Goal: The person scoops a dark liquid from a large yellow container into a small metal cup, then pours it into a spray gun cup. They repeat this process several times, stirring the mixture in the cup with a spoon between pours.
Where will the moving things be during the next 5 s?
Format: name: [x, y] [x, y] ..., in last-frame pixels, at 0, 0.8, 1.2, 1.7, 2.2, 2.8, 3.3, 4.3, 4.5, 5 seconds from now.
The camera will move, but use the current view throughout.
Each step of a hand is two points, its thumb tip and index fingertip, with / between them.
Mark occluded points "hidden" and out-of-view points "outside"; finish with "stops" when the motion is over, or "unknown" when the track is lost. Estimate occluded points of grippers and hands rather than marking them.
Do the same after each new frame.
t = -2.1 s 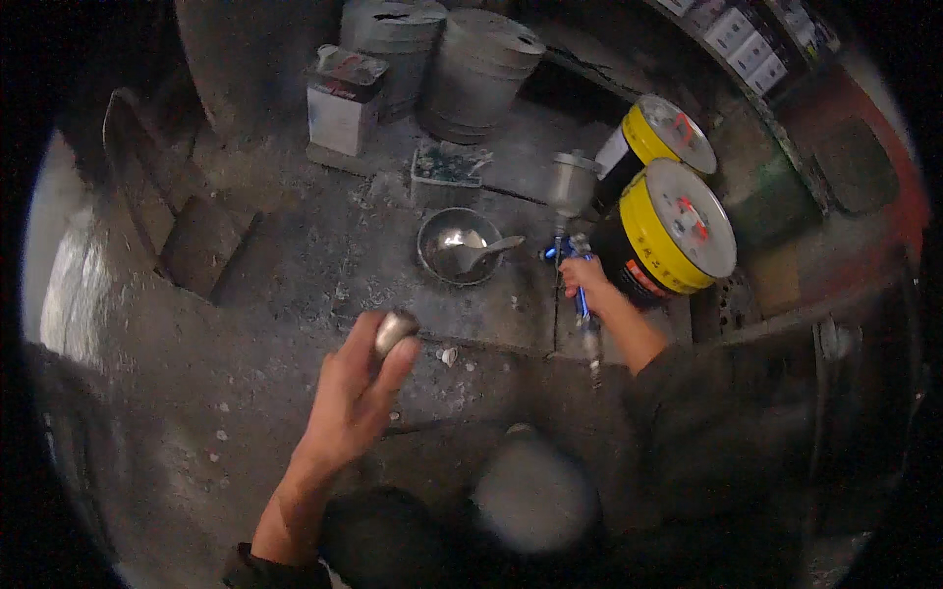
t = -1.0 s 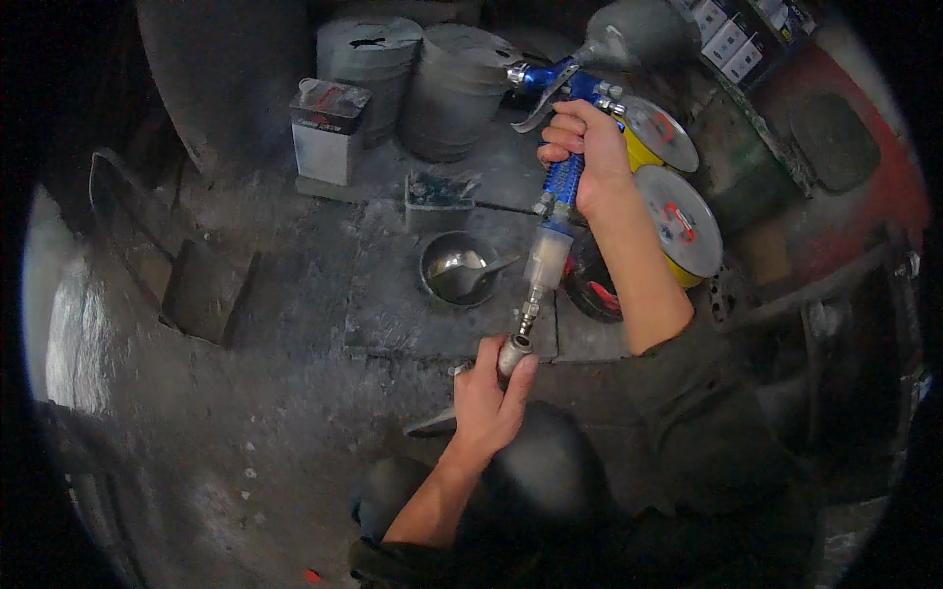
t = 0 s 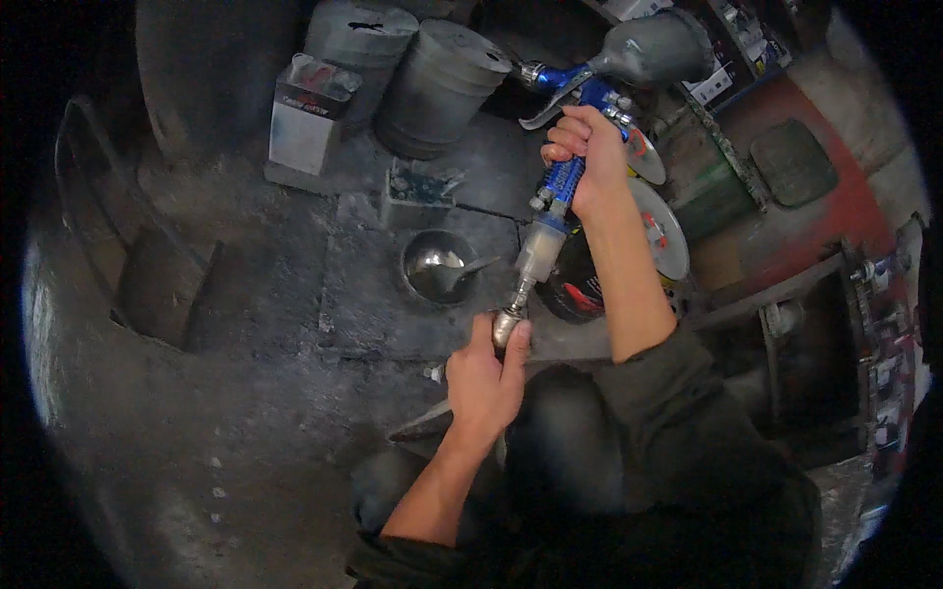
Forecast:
blue spray gun with grey cup: [585, 93] [600, 165] [597, 172] [582, 187] [583, 179] [585, 184] [594, 197] [622, 187] [619, 189] [626, 180]
air hose with metal coupler: [505, 328] [537, 348] [520, 345] [387, 397] [433, 383] [491, 363] [507, 359] [501, 334] stops
round grey cup lid: [697, 43] [685, 111] [679, 103] [655, 106] [654, 120] [667, 131] [674, 145] [720, 151] [715, 155] [725, 162]
left hand: [524, 322]/[502, 324] [549, 337]/[527, 335] [537, 340]/[518, 333] [597, 237]/[573, 218] [600, 207]/[585, 203] [567, 169]/[554, 174] [578, 173]/[569, 179] [516, 338]/[513, 299] [512, 340]/[511, 299] [523, 335]/[516, 293]
right hand: [567, 105]/[589, 125] [590, 171]/[586, 176] [582, 179]/[583, 182] [577, 197]/[583, 201] [546, 213]/[557, 202] [565, 198]/[567, 193] [574, 201]/[572, 206] [599, 189]/[616, 206] [601, 191]/[612, 202] [621, 184]/[612, 190]

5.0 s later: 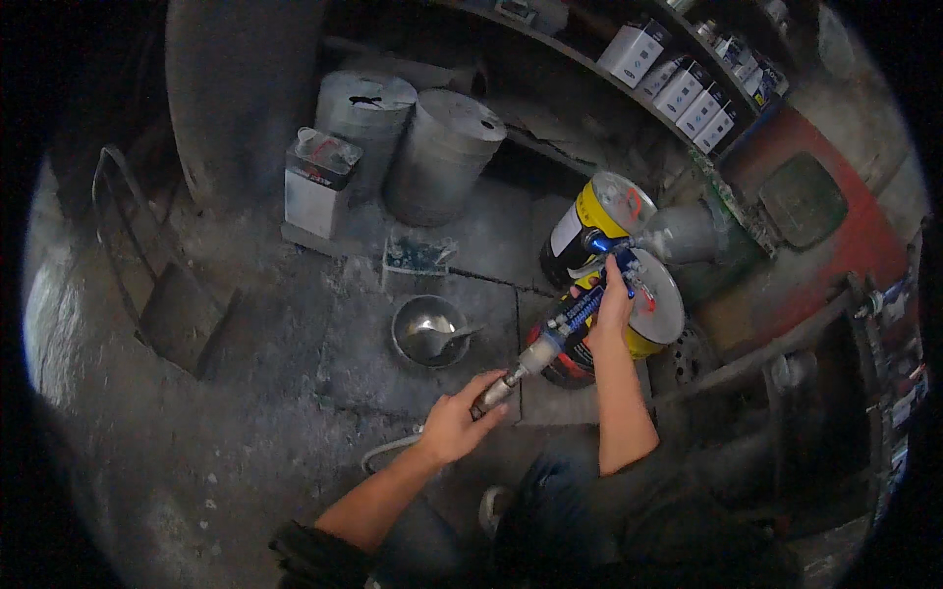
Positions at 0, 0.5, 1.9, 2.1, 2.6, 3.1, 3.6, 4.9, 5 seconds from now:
blue spray gun with grey cup: [616, 253] [614, 249] [530, 394] [534, 407] [547, 414] [524, 417] [513, 447] [534, 374] [537, 371]
air hose with metal coupler: [494, 395] [483, 405] [429, 507] stops
round grey cup lid: [716, 230] [716, 243] [536, 321] [533, 335] [550, 350] [500, 353] [489, 413] [413, 350] [415, 351]
round metal bowl: [430, 331] [430, 331] [430, 331] [430, 331] [424, 343] [424, 351] stops
left hand: [508, 412]/[503, 372] [509, 402]/[489, 386] [279, 399]/[265, 388] [371, 351]/[353, 342] [393, 363]/[371, 354] [406, 350]/[387, 324] [498, 445]/[519, 402] [399, 345]/[411, 330] [398, 347]/[409, 331]
right hand: [611, 258]/[602, 265] [606, 256]/[614, 282] [526, 412]/[531, 415] [524, 427]/[528, 432] [533, 440]/[535, 434] [517, 442]/[522, 430] [501, 470]/[492, 447] [527, 408]/[532, 374] [532, 404]/[533, 368]

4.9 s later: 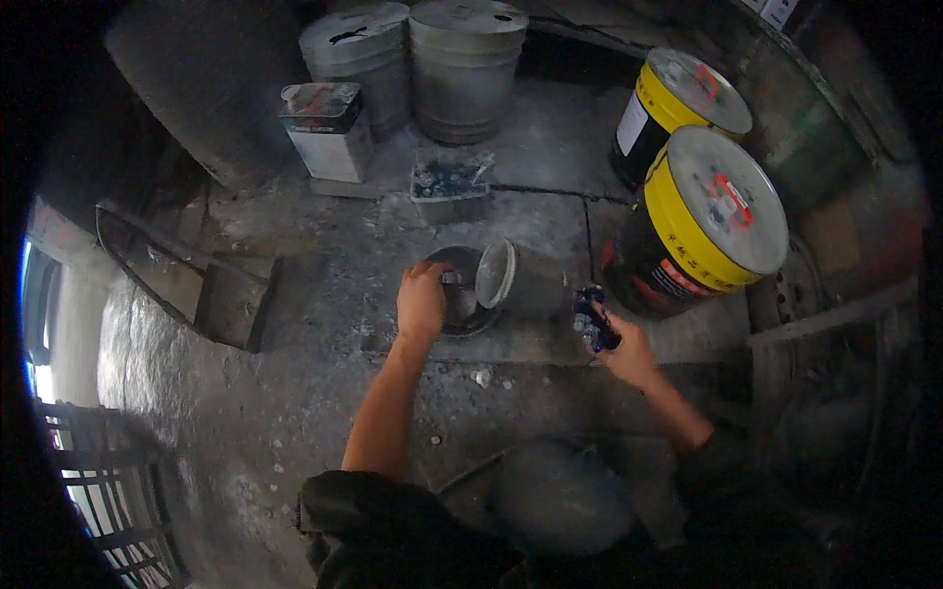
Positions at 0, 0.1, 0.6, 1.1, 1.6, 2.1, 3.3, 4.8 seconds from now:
blue spray gun with grey cup: [589, 312] [592, 308] [591, 268] [588, 281] [565, 270] [569, 263] stops
round grey cup lid: [454, 289] [457, 289] [457, 294] [444, 293] [436, 298] [437, 294] [448, 285] [451, 279]
grey paintbrush: [490, 278] [490, 278] [490, 278] [490, 278] [490, 278] [492, 275] [492, 287] [515, 280]
left hand: [437, 285]/[449, 266] [436, 288]/[448, 267] [439, 289]/[446, 269] [430, 290]/[419, 280] [424, 289]/[410, 278] [422, 283]/[408, 274] [430, 300]/[422, 264] [443, 292]/[434, 257]
right hand: [593, 348]/[598, 306] [597, 342]/[598, 297] [618, 303]/[600, 256] [586, 309]/[597, 266] [552, 303]/[569, 269] [492, 265]/[503, 268] [483, 319]/[486, 302] [492, 311]/[491, 300]

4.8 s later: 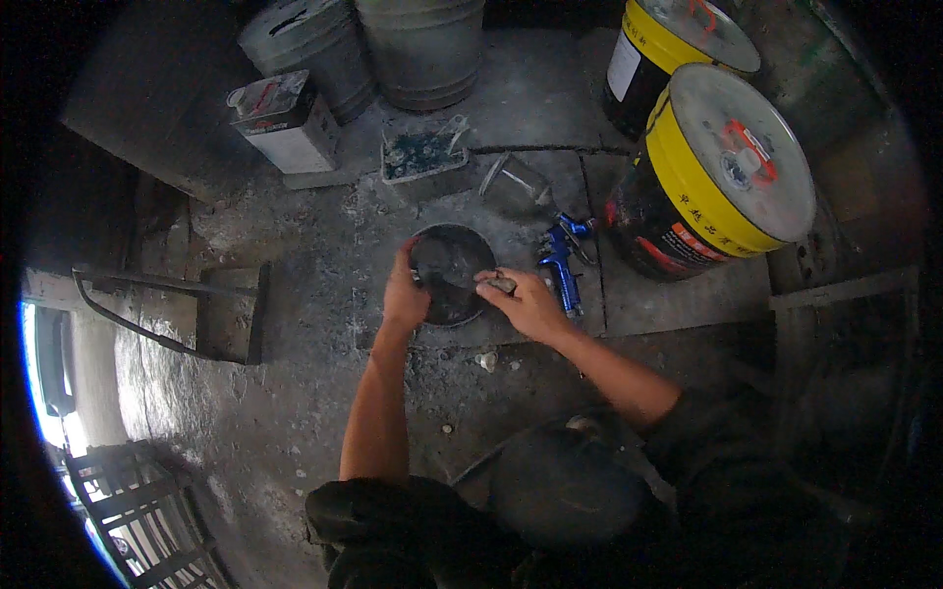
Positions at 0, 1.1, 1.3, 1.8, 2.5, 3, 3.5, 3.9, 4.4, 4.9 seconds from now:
round grey cup lid: [432, 264] [419, 272] [425, 270] [432, 279] [416, 277] [425, 269] [426, 277] stops
grey paintbrush: [483, 283] [462, 281] [457, 274] [475, 253] [473, 279] [480, 283] [477, 275] [491, 262] [464, 282] [476, 276]
left hand: [425, 280]/[409, 243] [409, 292]/[401, 252] [410, 294]/[405, 253] [411, 298]/[410, 259] [404, 285]/[396, 260] [404, 289]/[397, 257] [419, 297]/[410, 270] [408, 284]/[410, 265] [407, 291]/[407, 255] [412, 292]/[414, 259]
right hand: [477, 298]/[475, 285] [473, 299]/[474, 281] [466, 284]/[463, 273] [480, 264]/[483, 261] [479, 274]/[484, 274] [475, 280]/[484, 278] [480, 267]/[491, 263] [486, 264]/[497, 260] [468, 293]/[476, 282] [480, 275]/[491, 268]

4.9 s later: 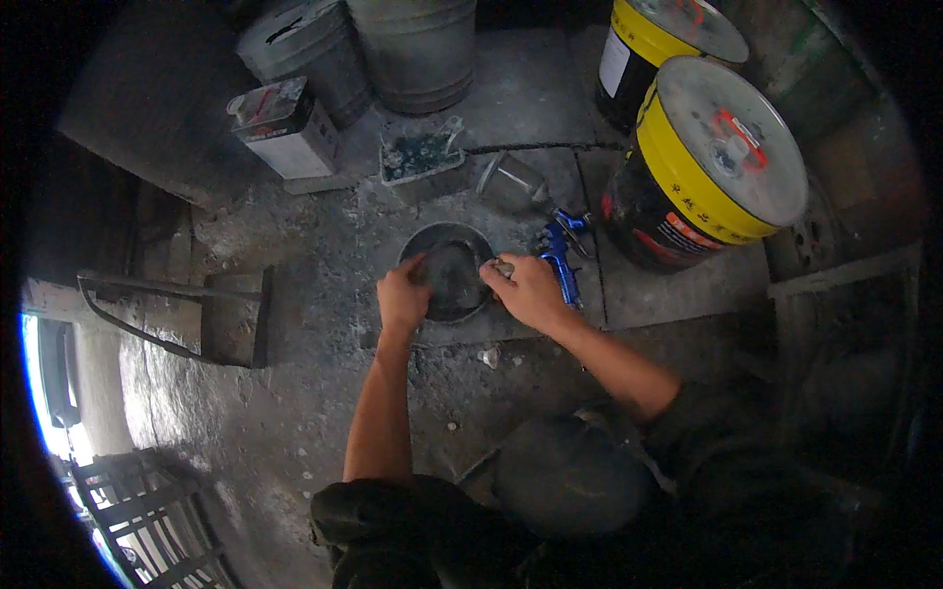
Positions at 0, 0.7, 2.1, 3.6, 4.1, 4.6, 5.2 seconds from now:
blue spray gun with grey cup: [557, 239] [557, 239] [404, 255] [389, 261] [393, 260] [397, 271] [391, 276]
round grey cup lid: [439, 271] [367, 320] stops
grey paintbrush: [483, 269] [473, 276] [471, 277] [458, 270] [478, 263] [461, 244] [452, 242]
left hand: [421, 287]/[423, 255] [346, 335]/[338, 324] [434, 281]/[431, 286] [411, 279]/[412, 277] [418, 292]/[404, 293] [424, 302]/[410, 300] [413, 292]/[410, 297]
right hand: [488, 268]/[498, 262] [480, 311]/[477, 294] [516, 300]/[515, 263] [468, 278]/[471, 273] [476, 266]/[488, 260] [486, 217]/[488, 233] [469, 220]/[469, 234]

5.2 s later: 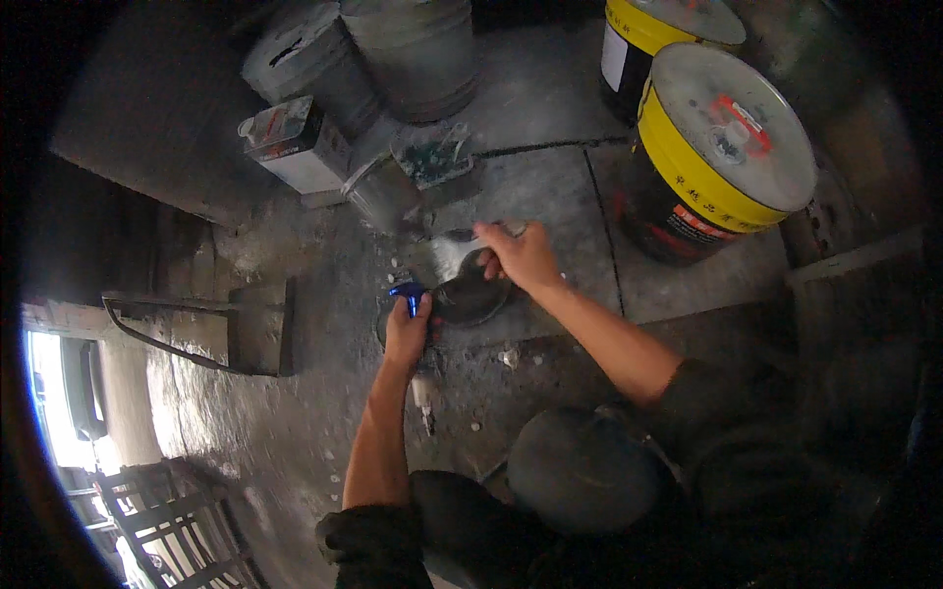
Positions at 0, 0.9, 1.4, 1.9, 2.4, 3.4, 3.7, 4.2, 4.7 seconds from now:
blue spray gun with grey cup: [408, 283] [410, 321] [412, 315] [408, 319] [412, 316] [424, 324] [382, 309] [385, 332] [397, 340]
grey paintbrush: [463, 247] [458, 251] [468, 246] [447, 272] [459, 268] [440, 229] [511, 196] [471, 278] [434, 212]
left hand: [429, 298]/[428, 303] [376, 335]/[383, 316] [375, 328]/[378, 299] [384, 323]/[383, 278] [378, 323]/[380, 278] [384, 322]/[399, 290] [359, 339]/[359, 321] [372, 359]/[355, 359] [384, 364]/[365, 365]
right hand: [478, 225]/[480, 239] [465, 215]/[472, 228] [468, 213]/[485, 224] [446, 230]/[456, 242] [451, 229]/[472, 241] [419, 198]/[445, 197] [482, 213]/[502, 218] [469, 294]/[476, 276] [424, 183]/[451, 185]

